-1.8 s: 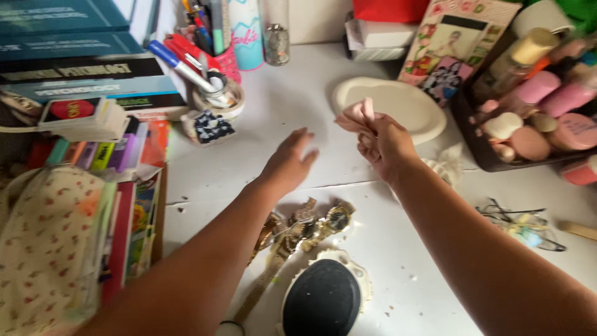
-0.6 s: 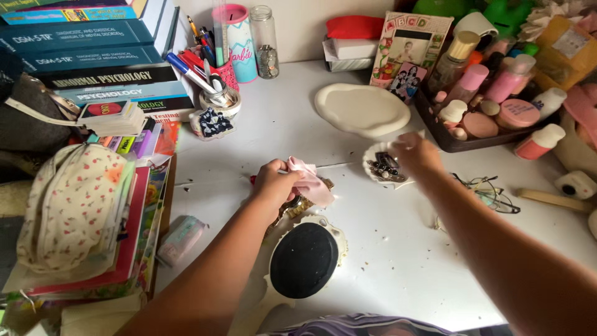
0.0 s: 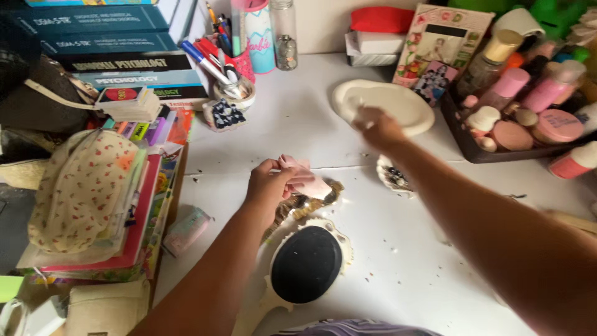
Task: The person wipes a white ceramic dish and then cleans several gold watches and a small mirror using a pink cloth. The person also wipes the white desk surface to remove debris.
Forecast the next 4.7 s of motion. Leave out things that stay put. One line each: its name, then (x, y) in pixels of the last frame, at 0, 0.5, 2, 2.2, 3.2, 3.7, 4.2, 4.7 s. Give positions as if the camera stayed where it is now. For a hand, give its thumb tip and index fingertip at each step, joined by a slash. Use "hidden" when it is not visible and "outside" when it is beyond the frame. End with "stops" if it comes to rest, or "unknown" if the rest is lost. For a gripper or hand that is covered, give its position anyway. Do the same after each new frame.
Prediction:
pink cloth: (304, 177) (292, 162) (270, 156) (264, 147) (287, 119) (268, 126) (244, 146) (237, 135)
dark patterned packet: (226, 115) (226, 115) (260, 130) (258, 127) (269, 68) stops
small whitish plastic wrapper: hidden hidden (295, 158) (296, 155) (304, 151) (304, 151) (278, 166) (249, 182)
left hand: (293, 171)/(294, 171) (278, 153)/(278, 154) (260, 137)/(256, 142) (258, 139)/(257, 140) (277, 115)/(274, 118) (252, 119)/(252, 117) (226, 143)/(226, 147) (213, 131)/(217, 133)
right hand: (357, 127)/(363, 116) (308, 146)/(303, 134) (272, 128)/(276, 125) (270, 127)/(270, 127) (290, 67)/(293, 61) (303, 130)/(301, 125) (327, 123)/(330, 118) (261, 173)/(239, 166)

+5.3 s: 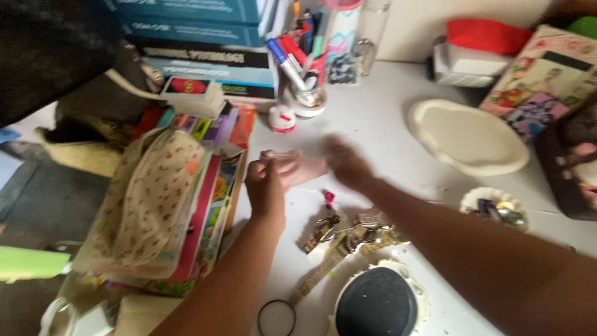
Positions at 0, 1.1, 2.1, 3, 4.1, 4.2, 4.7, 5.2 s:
pink cloth: (298, 167) (303, 232) (532, 330) (547, 300) (541, 272) (528, 270) (496, 237) (496, 236)
shell-shaped jewelry dish: (495, 210) (495, 210) (495, 210) (484, 248) (437, 185) (424, 177) (380, 152) (402, 164)
small whitish plastic wrapper: hidden (349, 253) (443, 331) stops
left hand: (272, 157)/(274, 159) (279, 219)/(282, 221) (494, 306)/(495, 293) (451, 244)/(448, 248) (410, 183)/(410, 190) (398, 175)/(401, 180) (354, 153)/(349, 151) (406, 185)/(404, 179)
right hand: (334, 162)/(327, 145) (347, 246)/(338, 237) (530, 328)/(511, 315) (557, 284)/(545, 264) (556, 272)/(536, 270) (542, 267)/(524, 264) (506, 236)/(488, 228) (505, 233)/(503, 236)

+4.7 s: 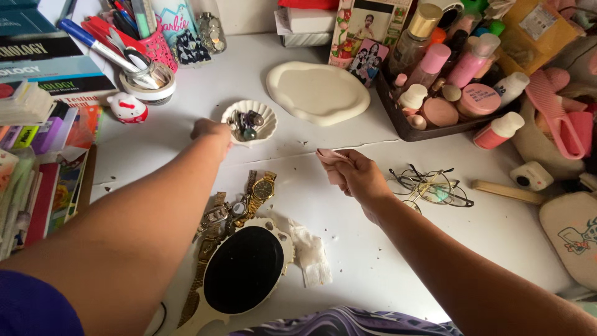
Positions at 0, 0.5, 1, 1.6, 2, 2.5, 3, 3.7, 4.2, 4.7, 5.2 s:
pink cloth: (332, 165) (332, 164) (347, 198) (346, 212) (313, 211) (323, 238) (309, 295) (333, 117) (312, 82) (310, 84) (343, 64)
ornate hand mirror: (243, 270) (243, 270) (243, 270) (243, 270) (243, 270) (262, 271) (256, 151) (269, 46) (257, 27) (258, 34) (262, 32)
left hand: (223, 129)/(220, 129) (258, 143)/(255, 138) (275, 195)/(276, 177) (332, 179)/(327, 182) (311, 204)/(311, 200) (268, 318)/(274, 232) (221, 125)/(260, 112) (255, 139)/(257, 143) (249, 134)/(254, 135) stops
right hand: (336, 161)/(328, 161) (333, 159)/(340, 164) (341, 185)/(347, 190) (356, 191)/(350, 199) (349, 190)/(349, 188) (344, 204)/(340, 203) (290, 233)/(269, 243) (295, 79)/(300, 86) (282, 52)/(289, 56) (285, 53)/(301, 47) (292, 53)/(300, 48)

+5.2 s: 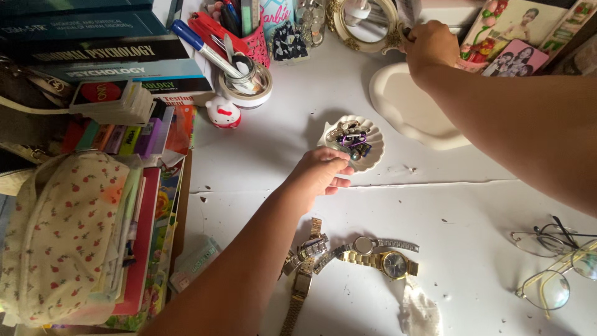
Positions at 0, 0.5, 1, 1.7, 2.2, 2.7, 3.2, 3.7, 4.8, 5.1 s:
pink cloth: (469, 65) (459, 66) (446, 76) (429, 90) (428, 63) (437, 59) (430, 59) (436, 96) (443, 127) (443, 127)
ornate hand mirror: (366, 21) (359, 24) (363, 20) (370, 15) (363, 8) (357, 14) (359, 14) (372, 11) stops
white cloud-shaped ceramic tray: (415, 107) (415, 107) (415, 107) (434, 103) (430, 104) (420, 116) (416, 117) (428, 117) stops
pink group photo card: (516, 60) (516, 60) (516, 60) (516, 60) (516, 60) (516, 60) (516, 60) (516, 60) (492, 55) (496, 54)
left hand: (343, 162)/(346, 160) (342, 160)/(345, 158) (343, 158)/(346, 158) (387, 124)/(381, 115) (385, 116)/(402, 97) (388, 132)/(393, 120) (387, 133)/(394, 122) (424, 90)/(410, 102) (459, 120)/(449, 115) (458, 118)/(449, 114)
right hand: (399, 46)/(410, 39) (393, 46)/(403, 39) (431, 56)/(439, 50) (423, 90)/(438, 93) (413, 80)/(426, 64) (418, 68)/(427, 58) (419, 75)/(428, 70) (439, 85)/(441, 78) (468, 90)/(480, 72) (470, 89)/(478, 75)

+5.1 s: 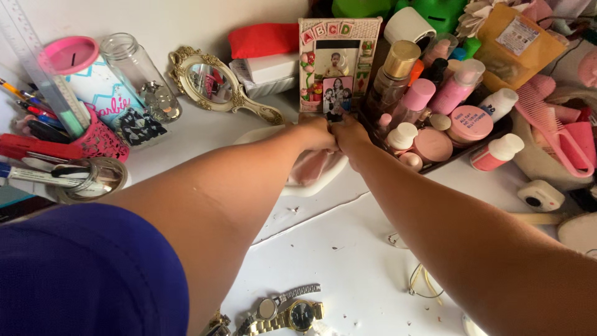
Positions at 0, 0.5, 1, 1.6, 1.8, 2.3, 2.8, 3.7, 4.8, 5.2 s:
pink cloth: (313, 166) (313, 166) (345, 254) (419, 317) (399, 326) outside outside outside outside outside
round-faced gold watch: (300, 315) (300, 315) (300, 315) (308, 308) (305, 314) (314, 292) outside outside outside (308, 332)
chunky silver watch: (222, 330) (222, 330) (222, 330) (222, 330) (222, 330) (222, 330) (222, 330) (223, 320) outside outside
pink group photo card: (338, 97) (340, 102) (357, 105) stops
left hand: (331, 151)/(325, 149) (329, 134)/(320, 133) (347, 214)/(348, 220) outside/(299, 302) outside/(290, 308) (313, 319)/(297, 307) outside (208, 326)/(208, 321) outside outside
right hand: (330, 127)/(334, 113) (338, 130)/(336, 122) (362, 251)/(354, 246) (449, 326)/(431, 313) (426, 333)/(413, 329) outside outside outside/(314, 314) (286, 330)/(277, 322) outside/(301, 322)

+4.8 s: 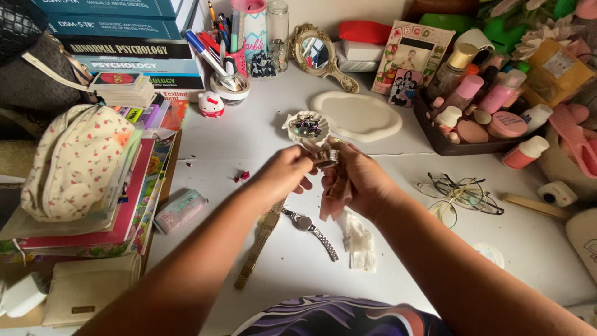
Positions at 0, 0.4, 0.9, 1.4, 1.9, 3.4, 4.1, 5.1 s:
pink cloth: (334, 194) (338, 187) (342, 179) (350, 193) (343, 194) (330, 146) (323, 141) (259, 207)
round-faced gold watch: (337, 163) (344, 157) (353, 156) (342, 158) (333, 166) (317, 117) (310, 122) (310, 128)
chunky silver watch: (323, 157) (328, 182) (312, 181) (317, 172) (315, 183) (300, 118) (297, 114) (293, 126)
left hand: (311, 163)/(315, 167) (327, 170)/(338, 181) (309, 172)/(313, 172) (313, 166)/(314, 163) (317, 166)/(317, 168) (302, 123)/(302, 113) (294, 117)/(296, 106) (248, 184)/(254, 183)
right hand: (335, 143)/(327, 148) (330, 154)/(341, 150) (359, 151)/(348, 148) (348, 151)/(338, 149) (342, 154)/(331, 155) (318, 116)/(318, 123) (316, 119)/(323, 116) (280, 188)/(278, 184)

